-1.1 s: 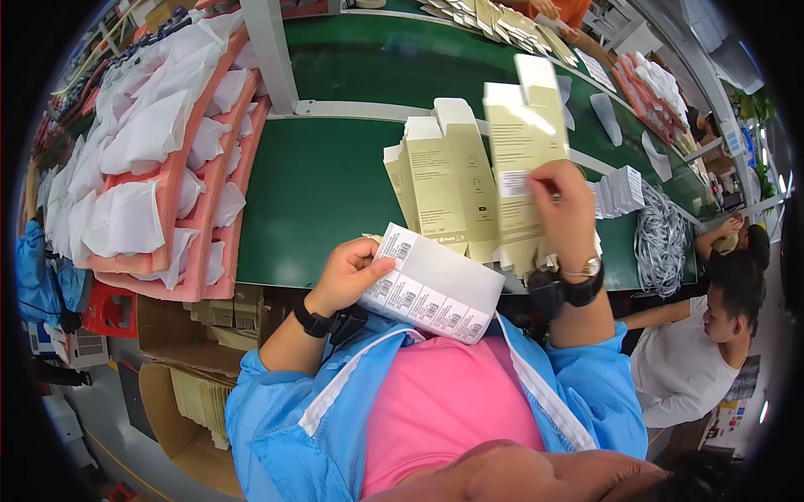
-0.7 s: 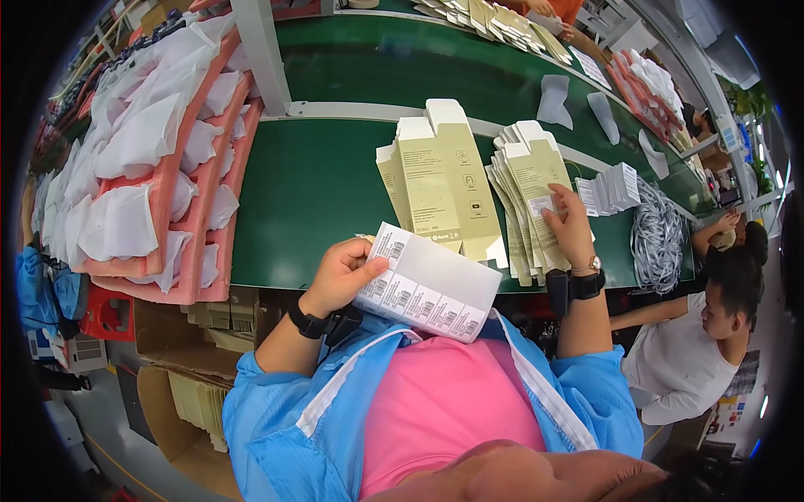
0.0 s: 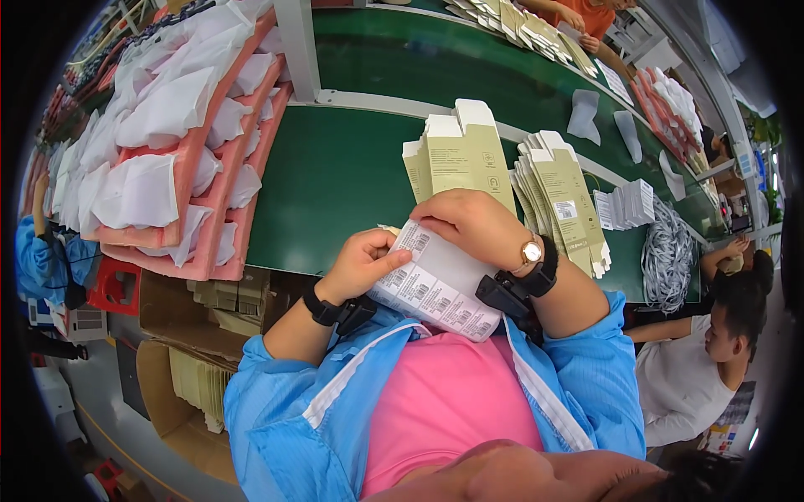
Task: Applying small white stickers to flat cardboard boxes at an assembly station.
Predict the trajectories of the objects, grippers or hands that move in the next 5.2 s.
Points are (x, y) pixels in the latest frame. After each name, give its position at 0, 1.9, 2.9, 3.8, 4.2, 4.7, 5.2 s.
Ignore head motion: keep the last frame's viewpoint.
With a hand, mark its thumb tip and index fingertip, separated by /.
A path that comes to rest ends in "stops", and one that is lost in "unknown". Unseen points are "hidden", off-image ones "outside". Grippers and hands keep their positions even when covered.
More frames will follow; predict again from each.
white barcode sticker sheet: (437, 284) hidden (439, 289) (439, 283) (408, 257) (417, 265) (462, 250)
flat beige cardboard box: (469, 173) (464, 181) (572, 206) stops
small white barcode sticker: (415, 238) (446, 195) (563, 209) hidden hidden (566, 209) (566, 209)
right hand: (426, 226)/(417, 216) (460, 192)/(465, 187) (565, 227)/(572, 200) (547, 243)/(551, 213) (563, 240)/(571, 208) (537, 285)/(534, 243) (531, 242)/(535, 218)

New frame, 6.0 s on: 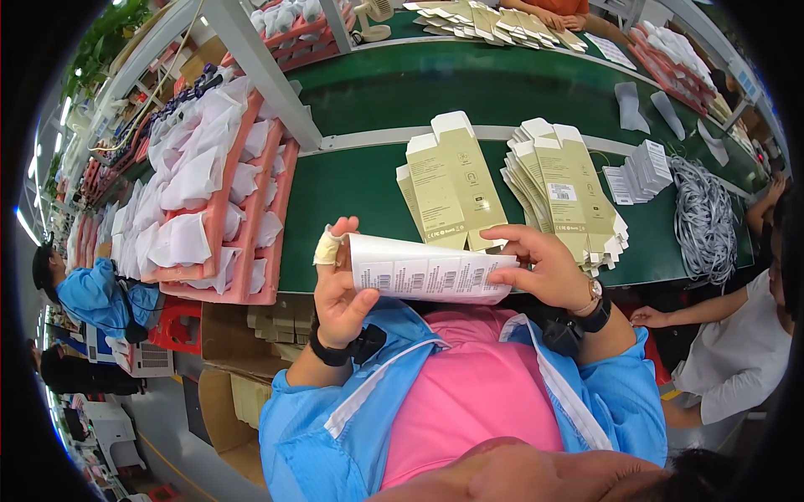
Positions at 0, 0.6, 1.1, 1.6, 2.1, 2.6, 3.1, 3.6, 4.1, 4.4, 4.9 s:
white barcode sticker sheet: (431, 271) (432, 283) (422, 278) (444, 297) (445, 298) (445, 295) (445, 297) (443, 275) (432, 271) (443, 269) (448, 281)
flat beige cardboard box: (452, 182) (452, 182) (452, 182) (452, 182) (452, 182) (445, 184) (548, 162) (545, 178) stops
small white barcode sticker: (501, 256) (491, 271) (487, 204) (445, 198) (447, 202) (446, 198) (558, 184) (548, 191) stops
small white barcode sticker: (472, 276) (466, 269) (449, 270) hidden hidden hidden hidden (477, 268) (468, 258) (500, 247) (448, 191)
small white barcode sticker: (442, 277) (439, 268) (425, 266) hidden hidden hidden hidden (455, 264) (448, 256) (456, 258) hidden
small white barcode sticker: (411, 277) (411, 266) (398, 260) hidden hidden hidden hidden (432, 257) (424, 251) (432, 252) hidden
small white barcode sticker: (377, 277) (382, 262) (373, 254) hidden hidden hidden hidden (407, 250) (400, 245) (408, 246) hidden
left hand: (375, 285)/(374, 273) (375, 275)/(378, 268) (366, 268)/(370, 266) (423, 279)/(426, 275) (426, 280)/(429, 276) (422, 276)/(425, 274) (420, 277)/(423, 277) (399, 260)/(404, 257) (395, 257)/(400, 254) (403, 258)/(407, 257) (428, 280)/(426, 276)
right hand: (494, 280)/(484, 235) (492, 263)/(489, 251) (507, 204)/(513, 193) (453, 189)/(458, 187) (454, 192)/(458, 191) (455, 191)/(460, 188) (559, 187)/(566, 174) (503, 244)/(493, 199) (471, 255)/(470, 245) (499, 250)/(502, 243) (456, 183)/(462, 179)

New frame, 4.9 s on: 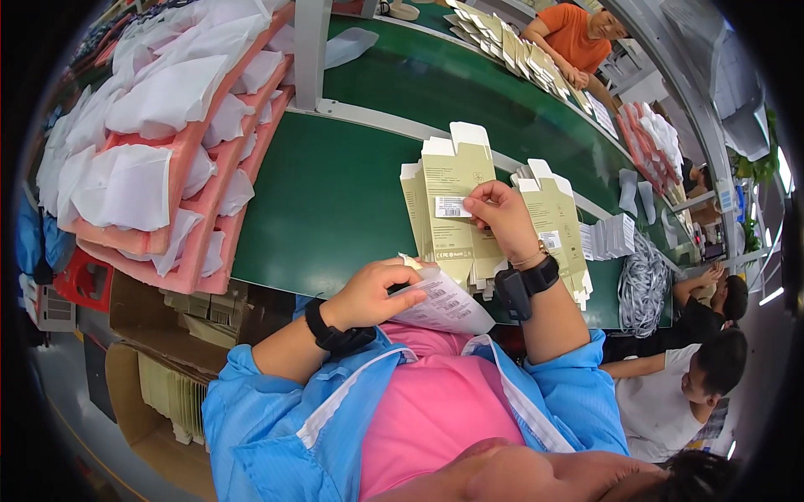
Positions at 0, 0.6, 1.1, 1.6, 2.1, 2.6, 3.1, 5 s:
white barcode sticker sheet: (442, 302) (441, 301) (442, 302) (439, 298) (433, 291) (434, 289) (439, 299) (434, 299)
flat beige cardboard box: (461, 198) (461, 198) (568, 208) (556, 234) (568, 233) (568, 233) (568, 233) hidden
small white barcode sticker: (454, 207) (441, 212) (561, 220) (549, 247) (557, 245) (557, 245) (557, 245) hidden
small white barcode sticker: hidden hidden hidden (459, 303) (462, 282) (512, 277) (449, 201) (556, 242)
left hand: (421, 298)/(417, 292) (419, 300)/(415, 294) (417, 299)/(414, 292) (403, 287)/(403, 282) (397, 275)/(398, 273) (403, 272)/(403, 274) (408, 292)/(407, 288) (400, 289)/(397, 286)
right hand: (466, 203)/(471, 200) (456, 209)/(461, 206) (566, 223)/(574, 217) (548, 257)/(563, 227) (464, 288)/(461, 265) (505, 281)/(506, 272) (458, 197)/(461, 199) (511, 275)/(517, 243)

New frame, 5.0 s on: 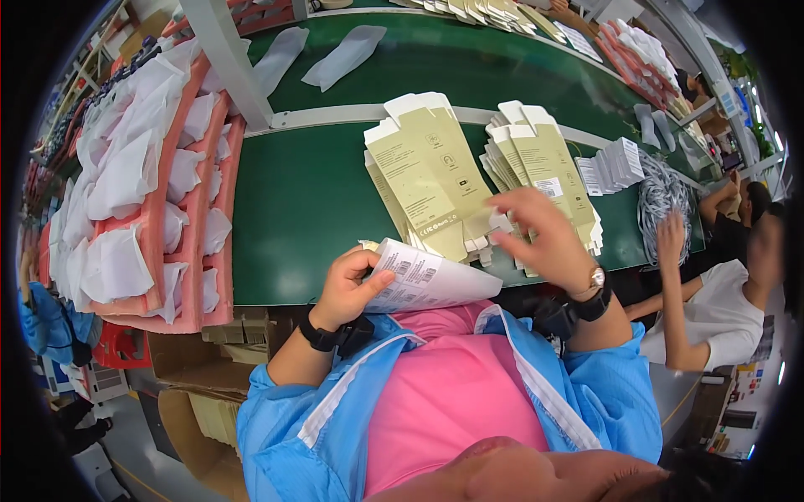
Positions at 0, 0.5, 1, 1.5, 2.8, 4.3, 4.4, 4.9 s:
white barcode sticker sheet: (428, 279) (416, 278) (412, 275) (428, 277) stops
flat beige cardboard box: (430, 173) (430, 173) (430, 173) (430, 173) (545, 178) (552, 181) stops
small white barcode sticker: (423, 271) (412, 267) (428, 305) (408, 186) (541, 190) stops
right hand: (501, 237)/(497, 202) (431, 260)/(431, 248) (472, 282)/(471, 273) (431, 173)/(436, 171) (555, 185)/(560, 175) (542, 214)/(552, 181) (544, 213)/(554, 180) (456, 264)/(433, 221)

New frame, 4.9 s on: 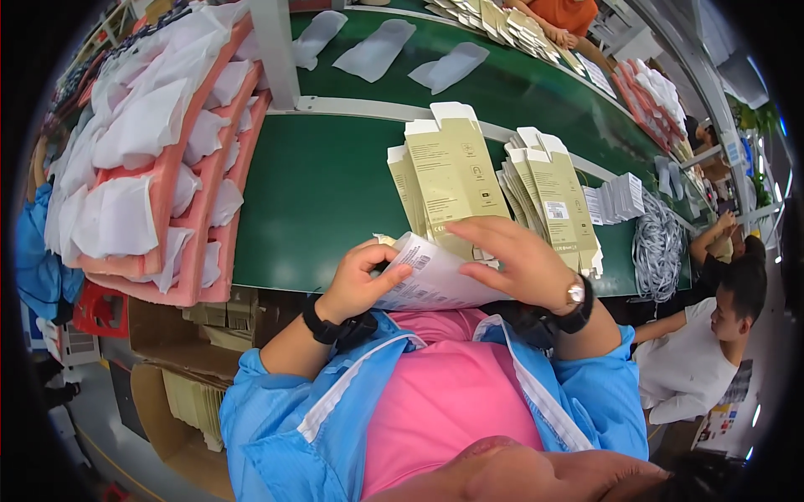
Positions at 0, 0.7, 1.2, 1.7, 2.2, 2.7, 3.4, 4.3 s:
white barcode sticker sheet: (437, 277) (430, 282) (425, 286) (420, 277) (434, 278) (431, 283) stops
flat beige cardboard box: (456, 177) (456, 177) (456, 177) (456, 177) (456, 177) (456, 177) (456, 177) (564, 204)
small white barcode sticker: (417, 257) hidden hidden hidden (467, 172) (442, 173) (434, 185) (556, 206)
left hand: (405, 272)/(402, 268) (419, 264)/(413, 261) (416, 267)/(412, 260) (403, 269)/(407, 252) (404, 266)/(405, 259) stops
right hand: (469, 268)/(453, 224) (444, 244)/(437, 232) (446, 268)/(442, 260) (452, 305)/(453, 296) (486, 175)/(488, 173) (458, 164)/(460, 167) (447, 178)/(451, 179) (565, 214)/(569, 202)

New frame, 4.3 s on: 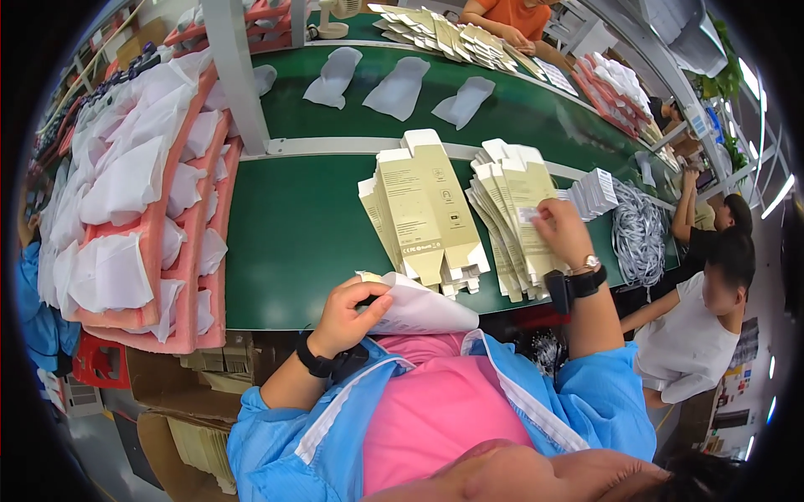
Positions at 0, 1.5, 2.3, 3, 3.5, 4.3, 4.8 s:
white barcode sticker sheet: (420, 309) (417, 231) (395, 178) (356, 154) (356, 156) (359, 161) hidden
flat beige cardboard box: (427, 205) (427, 205) (427, 205) (427, 205) (427, 205) (410, 216) (486, 177)
small white barcode sticker: hidden hidden (453, 141) (467, 163) (420, 203) (408, 214) (504, 190)
left hand: (390, 302)/(389, 294) (333, 194)/(347, 191) (344, 164)/(350, 155) (328, 156)/(324, 146) stops
right hand: (540, 220)/(541, 208) (475, 257)/(468, 207) (443, 147)/(440, 124) (483, 181)/(484, 170) (432, 193)/(433, 199) (418, 211)/(427, 208) (510, 191)/(518, 186)

